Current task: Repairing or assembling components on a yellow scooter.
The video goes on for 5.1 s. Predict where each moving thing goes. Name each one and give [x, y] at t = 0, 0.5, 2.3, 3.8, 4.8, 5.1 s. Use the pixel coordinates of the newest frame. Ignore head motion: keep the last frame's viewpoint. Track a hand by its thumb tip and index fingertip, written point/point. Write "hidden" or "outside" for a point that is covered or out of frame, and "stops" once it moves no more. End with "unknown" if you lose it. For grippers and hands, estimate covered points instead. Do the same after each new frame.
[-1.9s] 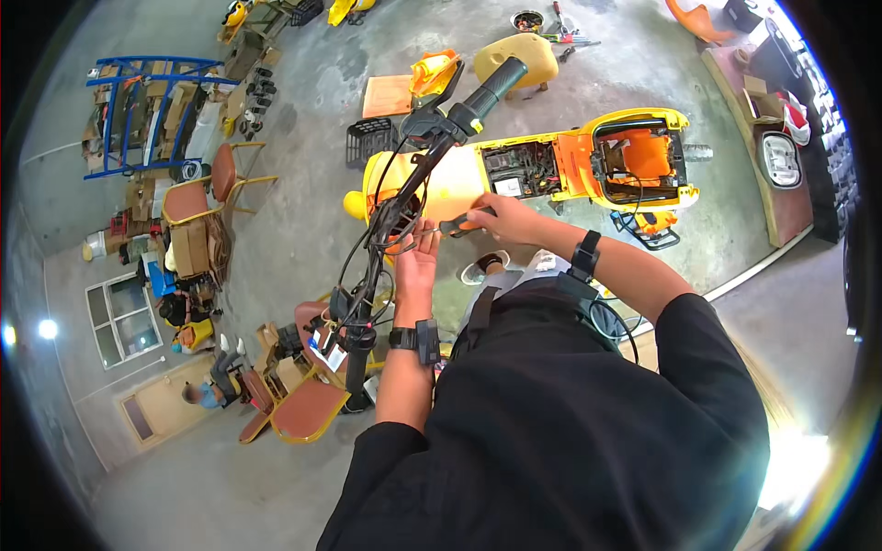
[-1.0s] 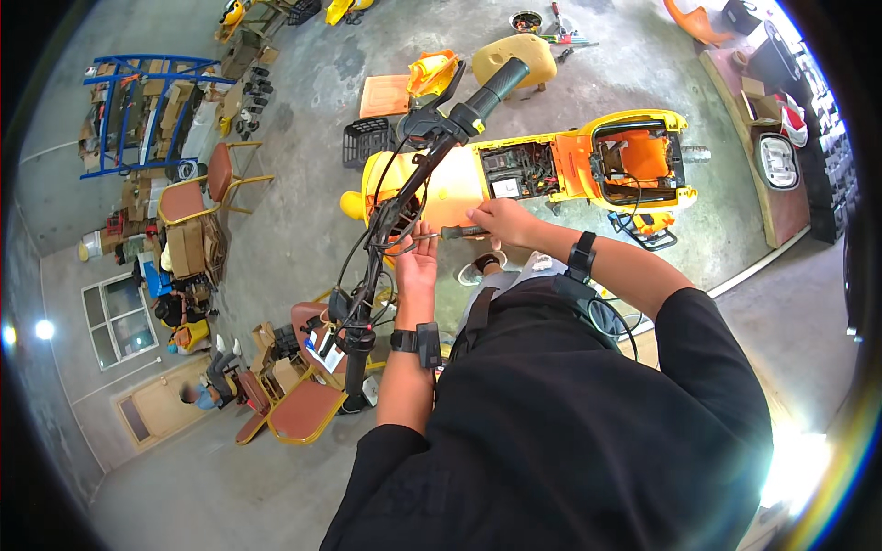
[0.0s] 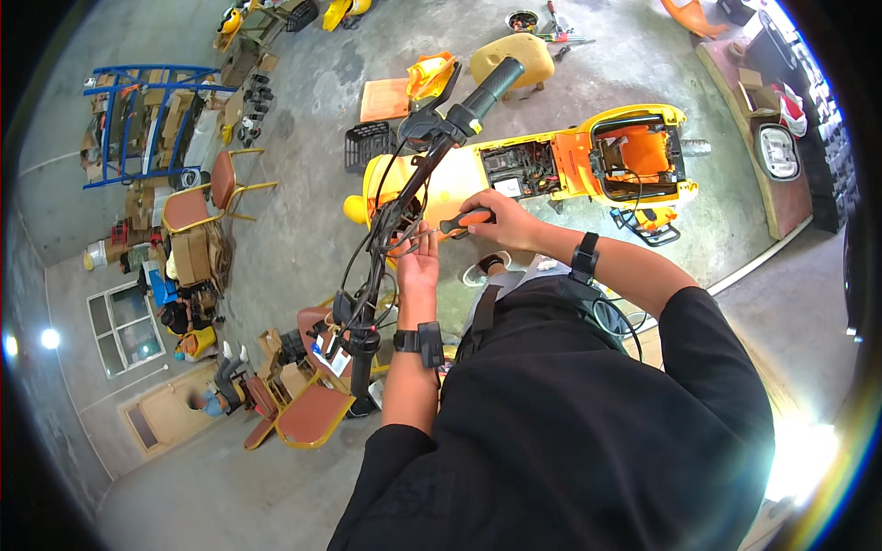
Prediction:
screwdriver with black and orange handle: [452, 225] [452, 224] [465, 229] stops
left hand: [401, 233]/[410, 228] [402, 233]/[410, 227] [404, 238]/[414, 233] [419, 235]/[429, 228] stops
right hand: [466, 210]/[459, 190] [469, 220]/[470, 205] [472, 223]/[476, 226] [481, 218]/[485, 222] [483, 221]/[485, 227] [483, 229]/[486, 218]

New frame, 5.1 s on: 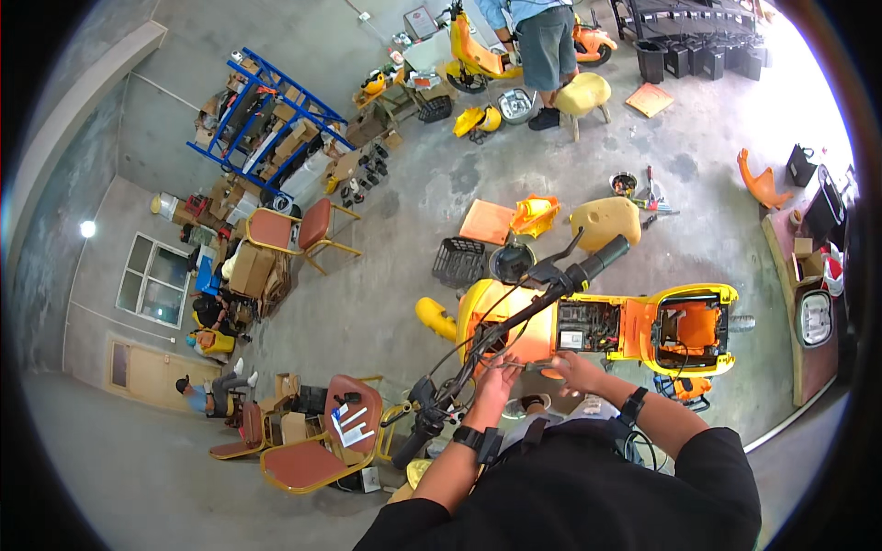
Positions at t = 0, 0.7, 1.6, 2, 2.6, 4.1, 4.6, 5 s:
left hand: [498, 356]/[506, 354] [493, 355]/[502, 354] [472, 364]/[466, 368] [480, 362]/[475, 365] [487, 359]/[489, 361] [487, 363]/[481, 362] stops
right hand: [552, 367]/[556, 358] [542, 377]/[546, 365] [538, 382]/[538, 365] [538, 382]/[538, 364] [544, 376]/[545, 361] [544, 375]/[544, 360] [544, 376]/[547, 364] [544, 373]/[548, 368]

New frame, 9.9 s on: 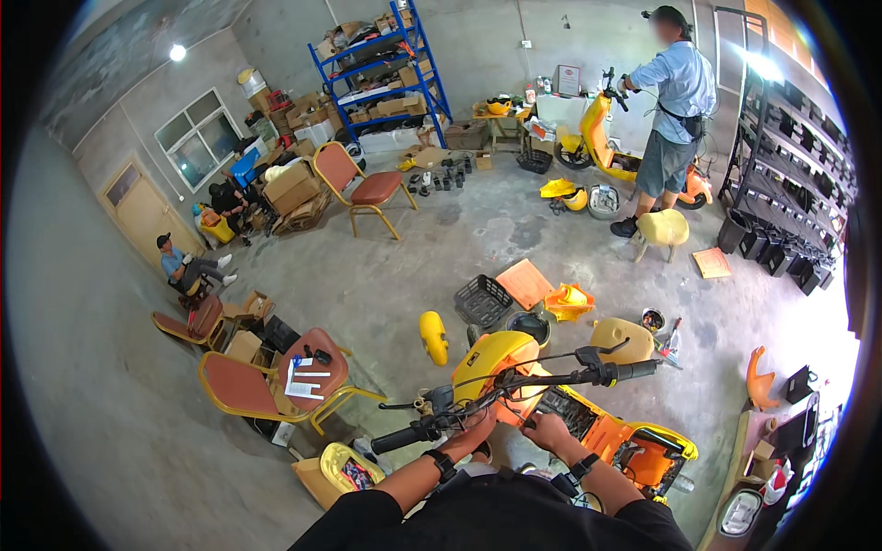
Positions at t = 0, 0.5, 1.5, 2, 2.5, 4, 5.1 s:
left hand: [492, 408]/[487, 405] [485, 407]/[481, 406] [482, 409]/[478, 406] [502, 417]/[498, 419] [511, 411]/[525, 411] [495, 395]/[501, 399] [496, 401]/[502, 404]
right hand: [521, 430]/[533, 427] [516, 430]/[526, 429] [522, 425]/[533, 420] [524, 434]/[532, 424] [525, 431]/[532, 414] [534, 431]/[540, 423] [538, 422]/[530, 431]

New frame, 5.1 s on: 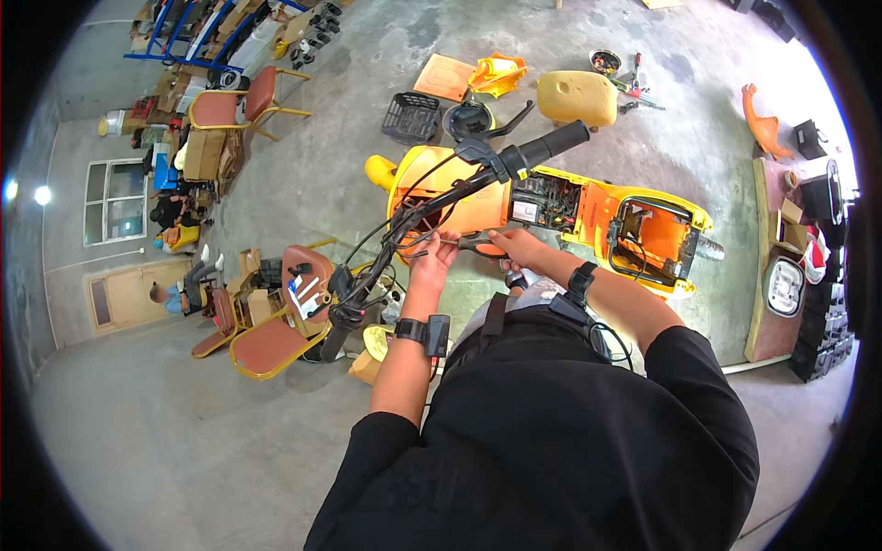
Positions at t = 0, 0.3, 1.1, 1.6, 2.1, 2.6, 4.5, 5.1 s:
screwdriver with black and orange handle: [469, 242] [470, 233] [476, 242] [474, 242] [477, 239] [481, 234] [491, 237] [494, 239]
left hand: [433, 232]/[442, 232] [434, 227]/[443, 225] [408, 237]/[411, 239] [420, 240]/[423, 238] [410, 236]/[420, 231] [428, 240]/[430, 235] [424, 229]/[431, 231] [425, 226]/[426, 233]
right hand: [489, 235]/[491, 245] [489, 223]/[488, 221] [493, 229]/[485, 243] [493, 238]/[489, 244] [495, 234]/[493, 243] [497, 244]/[495, 228] [506, 236]/[510, 250] [513, 240]/[517, 251]

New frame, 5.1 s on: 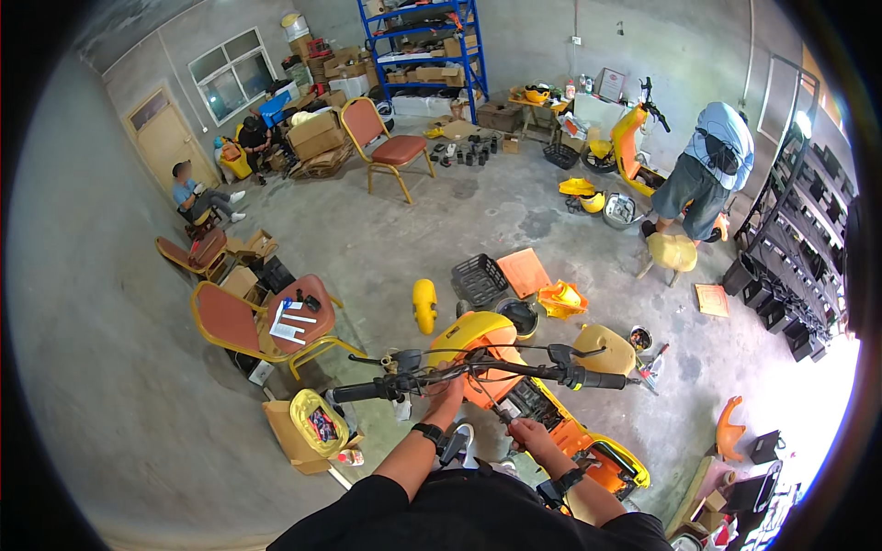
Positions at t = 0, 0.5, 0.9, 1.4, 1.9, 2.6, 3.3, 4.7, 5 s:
screwdriver with black and orange handle: [502, 413] [501, 414] [492, 406] [491, 413] [491, 409] [482, 404] stops
left hand: [459, 369]/[454, 374] [460, 370]/[454, 372] [457, 381]/[451, 382] [450, 383]/[447, 383] [449, 378]/[442, 375] [441, 373]/[436, 371] [437, 391]/[437, 370] [432, 388]/[429, 365] [432, 390]/[427, 366]
right hand: [515, 422]/[509, 432] [512, 421]/[507, 432] [500, 415]/[497, 419] [500, 422]/[497, 425] [499, 420]/[497, 423] [488, 414]/[488, 413] stops

